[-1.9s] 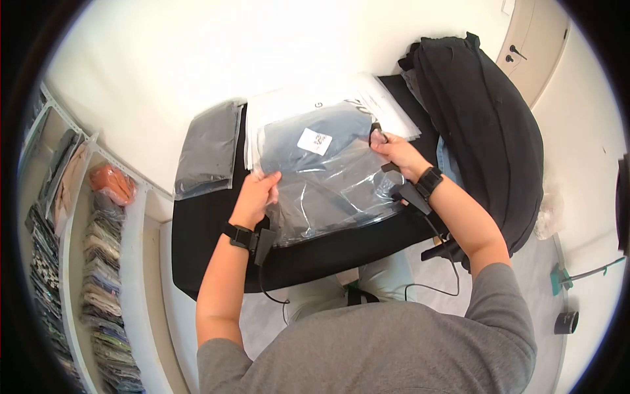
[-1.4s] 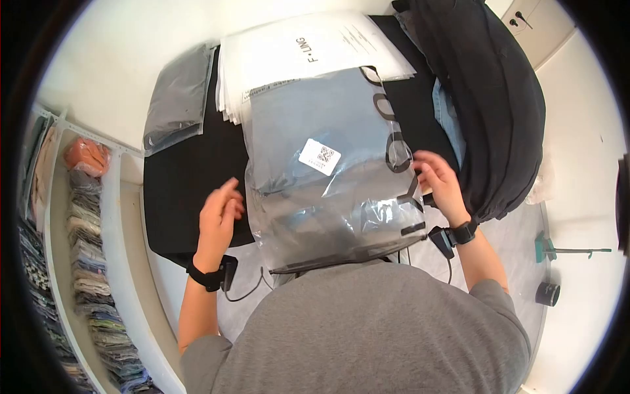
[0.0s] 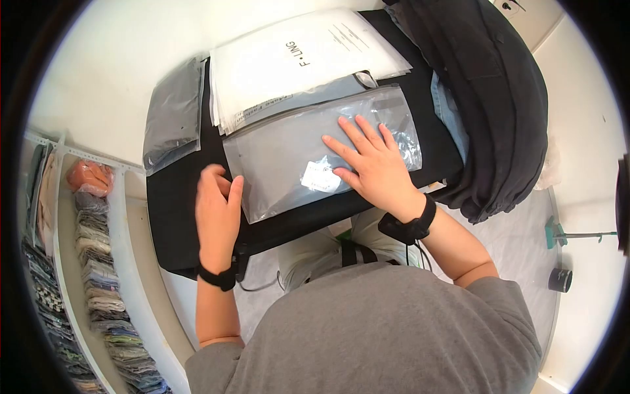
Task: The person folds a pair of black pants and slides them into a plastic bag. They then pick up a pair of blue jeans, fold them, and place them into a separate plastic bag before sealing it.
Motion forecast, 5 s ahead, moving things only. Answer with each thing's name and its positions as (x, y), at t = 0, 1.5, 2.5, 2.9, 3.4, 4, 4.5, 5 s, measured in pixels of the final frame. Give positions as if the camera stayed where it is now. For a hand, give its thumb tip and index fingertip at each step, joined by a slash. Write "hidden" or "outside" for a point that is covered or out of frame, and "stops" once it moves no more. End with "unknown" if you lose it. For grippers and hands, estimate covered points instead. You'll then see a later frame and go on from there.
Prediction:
clear zip bag with folded blue jeans: (320, 146) (312, 128) (313, 131) (314, 134) (319, 143) (310, 135) (306, 132) (306, 129)
left hand: (240, 179)/(229, 171) (310, 193)/(320, 150) (309, 194)/(323, 150) (279, 191)/(285, 146) (246, 189)/(245, 194) (250, 183)/(237, 172) (308, 181)/(318, 133) (310, 179)/(320, 135)
right hand: (340, 172)/(328, 140) (356, 167)/(332, 142) (354, 170)/(334, 144) (376, 153)/(363, 114) (413, 136)/(411, 142) (347, 166)/(334, 136) (361, 159)/(330, 133) unknown

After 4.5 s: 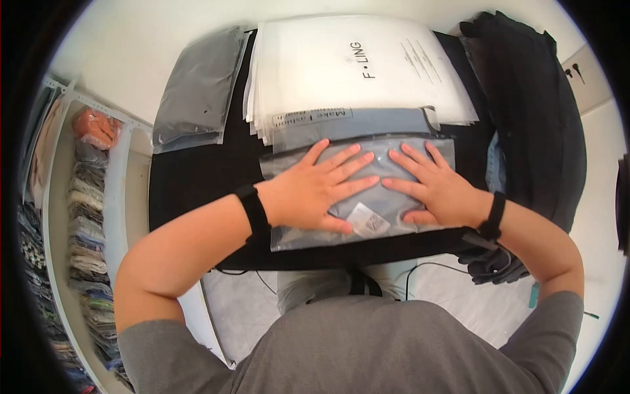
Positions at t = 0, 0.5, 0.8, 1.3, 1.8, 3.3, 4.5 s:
clear zip bag with folded blue jeans: (359, 172) (360, 168) (360, 168) (359, 170) (387, 181) (367, 169) (371, 114)
left hand: (347, 231)/(372, 179) (350, 230)/(373, 179) (351, 228)/(372, 178) (348, 232)/(373, 177) (355, 210)/(374, 173) (266, 151)/(263, 157) (265, 72)/(268, 85)

